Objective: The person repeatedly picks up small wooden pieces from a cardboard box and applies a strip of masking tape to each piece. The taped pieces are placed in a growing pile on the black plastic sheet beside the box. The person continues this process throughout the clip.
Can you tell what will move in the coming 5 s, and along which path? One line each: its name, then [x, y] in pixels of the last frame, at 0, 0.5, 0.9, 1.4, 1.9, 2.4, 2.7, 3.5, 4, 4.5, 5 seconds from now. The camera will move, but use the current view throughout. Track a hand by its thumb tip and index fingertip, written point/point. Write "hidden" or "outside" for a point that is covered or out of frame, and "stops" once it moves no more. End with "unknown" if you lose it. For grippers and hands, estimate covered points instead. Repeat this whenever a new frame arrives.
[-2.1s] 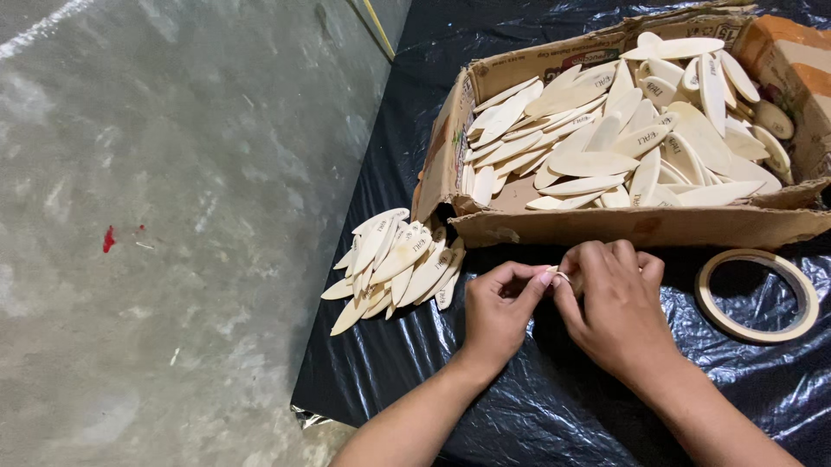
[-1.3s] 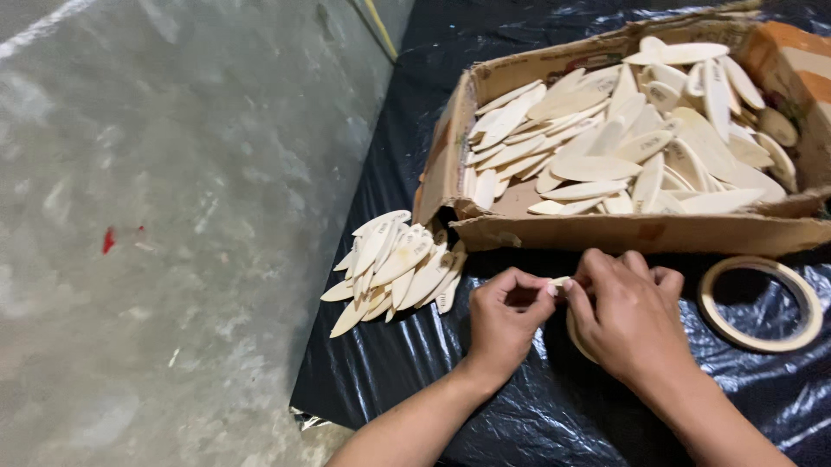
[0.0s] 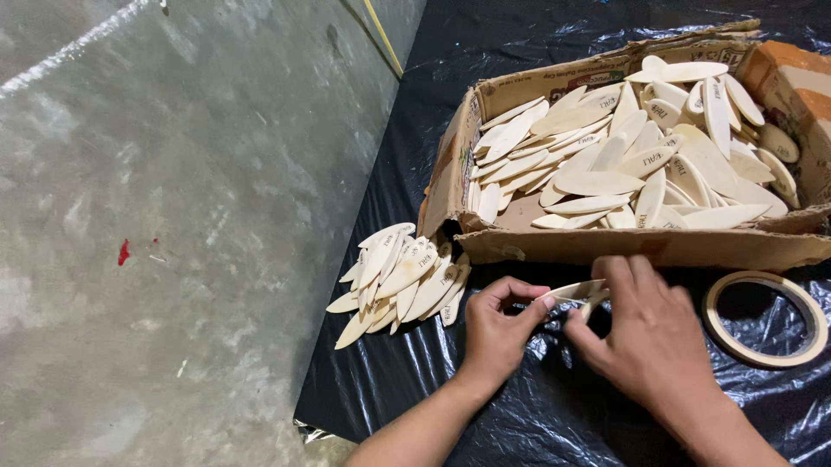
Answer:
oval wooden piece: [571, 292] [557, 293] [566, 293] [571, 289] [553, 302] [549, 290] [557, 293] [560, 302] [560, 302] [549, 297] [551, 305]
masking tape roll: [615, 322] [616, 321] [616, 320] [616, 324] [615, 321] [615, 316] [618, 312] [615, 306] [630, 307] stops
left hand: [551, 297]/[546, 296] [549, 297]/[545, 294] [556, 300]/[552, 297] [555, 302]/[552, 300] [562, 303]/[560, 300] [539, 289]/[534, 293] [546, 295]/[542, 298] [567, 311]/[567, 300] [559, 308]/[561, 302] [546, 297]/[547, 297] [547, 304]/[548, 304]
right hand: [575, 316]/[599, 276] [573, 305]/[584, 297] [575, 301]/[591, 297] [578, 298]/[600, 273] [566, 311]/[574, 298] [571, 303]/[582, 285] [584, 296]/[579, 266] [573, 310]/[575, 284] [582, 318]/[585, 283] [589, 307]/[597, 270] [592, 304]/[598, 265]

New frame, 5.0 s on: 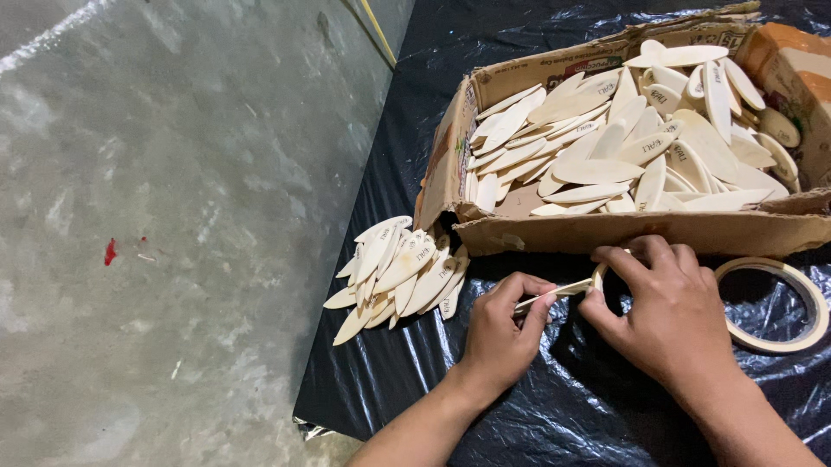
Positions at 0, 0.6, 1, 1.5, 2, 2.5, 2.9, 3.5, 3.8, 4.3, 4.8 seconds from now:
oval wooden piece: [552, 294] [553, 302] [552, 299] [553, 298] [557, 299] [548, 302] [549, 309] [545, 313] [539, 310] [547, 308] [557, 306]
masking tape roll: [631, 291] [631, 291] [630, 290] [629, 290] [629, 292] [623, 298] [616, 301] [614, 305] [608, 302] [600, 303] [600, 318]
left hand: [548, 294]/[549, 294] [557, 304]/[556, 299] [549, 302]/[551, 299] [548, 302]/[545, 298] [549, 306]/[552, 296] [562, 301]/[569, 296] [563, 308]/[561, 312] [567, 312]/[555, 321] [565, 306]/[554, 318] [550, 296]/[534, 305] [560, 303]/[546, 314]
right hand: [593, 294]/[599, 253] [592, 286]/[603, 249] [591, 293]/[603, 251] [593, 294]/[602, 250] [590, 291]/[604, 250] [574, 314]/[586, 257] [571, 323]/[569, 274] [572, 331]/[563, 280] [572, 321]/[564, 290] [557, 307]/[552, 290] [569, 309]/[556, 302]

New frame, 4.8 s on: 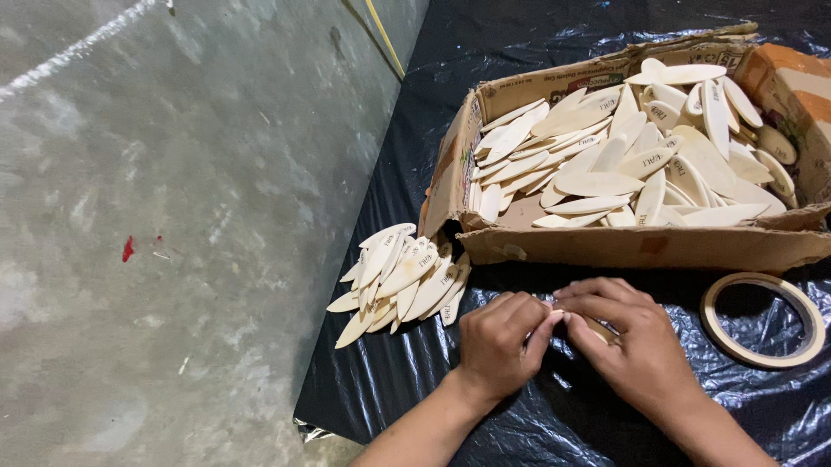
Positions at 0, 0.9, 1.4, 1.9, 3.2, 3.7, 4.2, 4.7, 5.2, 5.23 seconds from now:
oval wooden piece: [554, 315] [547, 308] [544, 314] [509, 293] [510, 292] [529, 311] [551, 306] [560, 297] stops
masking tape roll: [597, 328] [592, 345] [589, 353] [577, 338] [577, 329] [589, 343] stops
left hand: [557, 312]/[544, 322] [554, 304]/[552, 300] [557, 311]/[555, 306] [535, 286]/[531, 285] [529, 286]/[534, 292] [530, 286]/[546, 288] [549, 294]/[546, 289] [560, 304]/[550, 287] [561, 304]/[552, 297] [560, 303]/[552, 298]
right hand: [567, 318]/[555, 311] [561, 305]/[560, 311] [560, 309]/[557, 322] [573, 305]/[558, 294] [560, 317]/[558, 299] [559, 302]/[564, 308] [566, 301]/[565, 313] [570, 300]/[568, 310] [564, 305]/[569, 309] [564, 305]/[569, 310]

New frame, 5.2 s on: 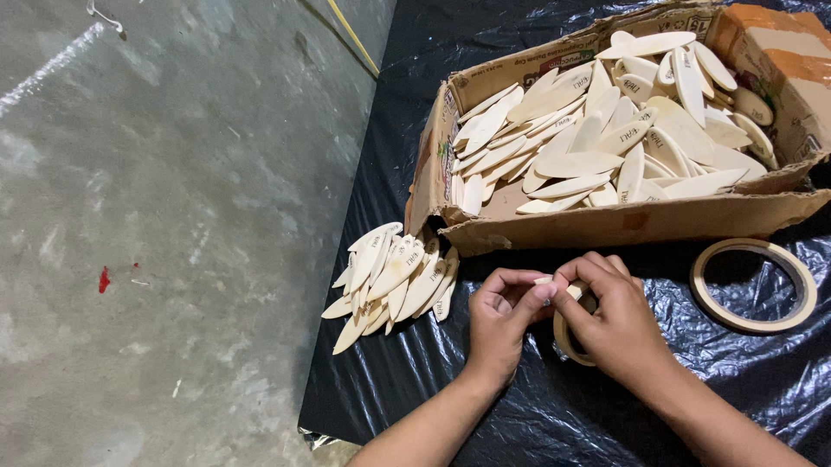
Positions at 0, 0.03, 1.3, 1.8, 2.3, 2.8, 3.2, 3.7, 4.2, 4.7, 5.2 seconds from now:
oval wooden piece: [544, 284] [544, 284] [557, 282] [536, 292] [544, 285] [545, 288] [535, 294] [537, 292] [539, 295] [536, 296] [519, 293]
masking tape roll: [582, 326] [582, 326] [598, 325] [587, 320] [607, 315] [605, 312] [598, 311] [618, 319] [610, 317] [604, 318] [594, 305]
left hand: [546, 289]/[537, 282] [545, 289]/[538, 283] [541, 291]/[536, 289] [532, 283]/[514, 288] [535, 286]/[517, 294] [542, 292]/[520, 301] [548, 289]/[540, 287] [539, 287]/[534, 291] [543, 291]/[537, 295] [552, 295]/[535, 292] [529, 283]/[514, 288]
right hand: [549, 289]/[555, 293] [550, 290]/[556, 294] [562, 284]/[565, 266] [540, 325]/[563, 271] [567, 287]/[555, 272] [562, 284]/[559, 278] [553, 291]/[557, 277] [565, 298]/[559, 285] [561, 287]/[567, 285] [561, 297]/[571, 289] [558, 293]/[558, 269]

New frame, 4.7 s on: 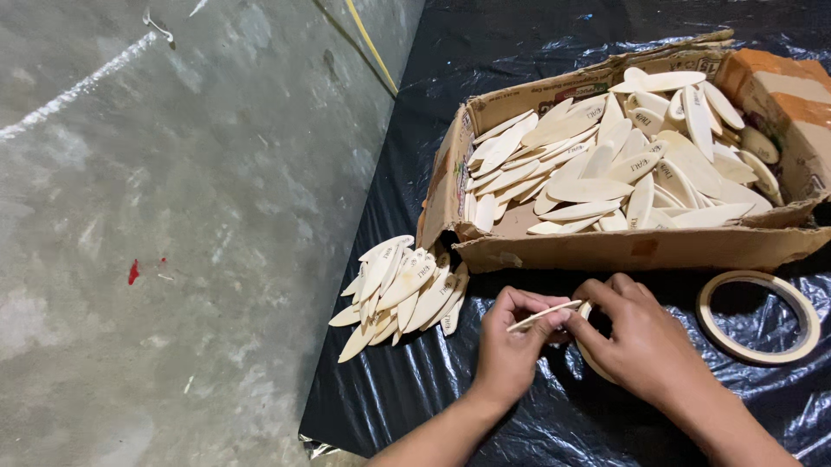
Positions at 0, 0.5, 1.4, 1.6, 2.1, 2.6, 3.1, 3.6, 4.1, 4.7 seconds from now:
oval wooden piece: [544, 315] [529, 311] [527, 319] [519, 319] [516, 312] [521, 314] [531, 310] [534, 336] stops
masking tape roll: [610, 341] [602, 327] [598, 314] [595, 317] [599, 313] [603, 318] [607, 323] [611, 328] [605, 313] [617, 343]
left hand: [561, 315]/[545, 311] [539, 301]/[525, 306] [557, 316]/[530, 309] [550, 309]/[525, 312] [537, 300]/[515, 305] [541, 304]/[516, 307] [545, 308]/[526, 303] [551, 331]/[552, 326] [551, 333]/[552, 327] [567, 351]/[557, 353]
right hand: [569, 318]/[578, 310] [567, 314]/[567, 290] [565, 308]/[562, 293] [553, 314]/[554, 296] [567, 310]/[556, 300] [570, 313]/[560, 304] [578, 313]/[571, 302] [562, 345]/[563, 324] [564, 343]/[559, 313] [579, 350]/[580, 340]

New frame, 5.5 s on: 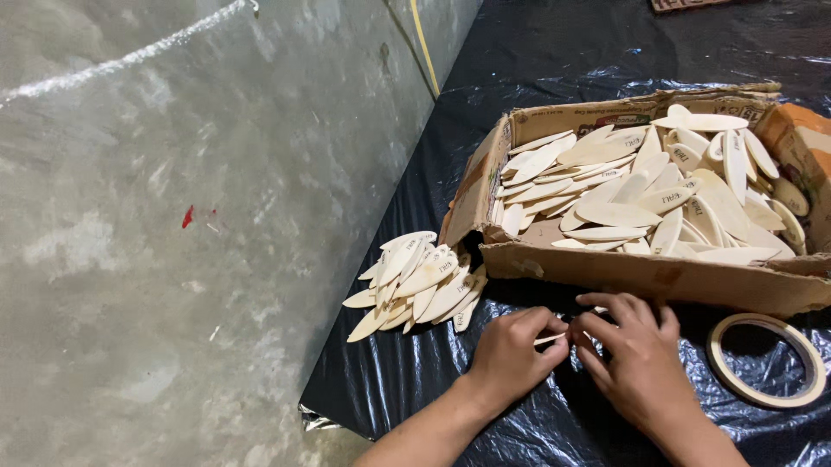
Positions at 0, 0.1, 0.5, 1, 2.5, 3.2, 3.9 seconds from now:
oval wooden piece: [549, 339] [549, 341] [570, 346] [451, 266] hidden hidden hidden
left hand: [563, 336]/[558, 331] [559, 335]/[559, 334] [573, 338]/[568, 351] [464, 261]/[457, 252] [537, 229]/[545, 157] [546, 200]/[548, 159] [607, 253]/[607, 174]
right hand: [575, 345]/[578, 339] [575, 345]/[573, 343] [582, 339]/[579, 338] [576, 348]/[577, 347] [583, 356]/[583, 355] stops

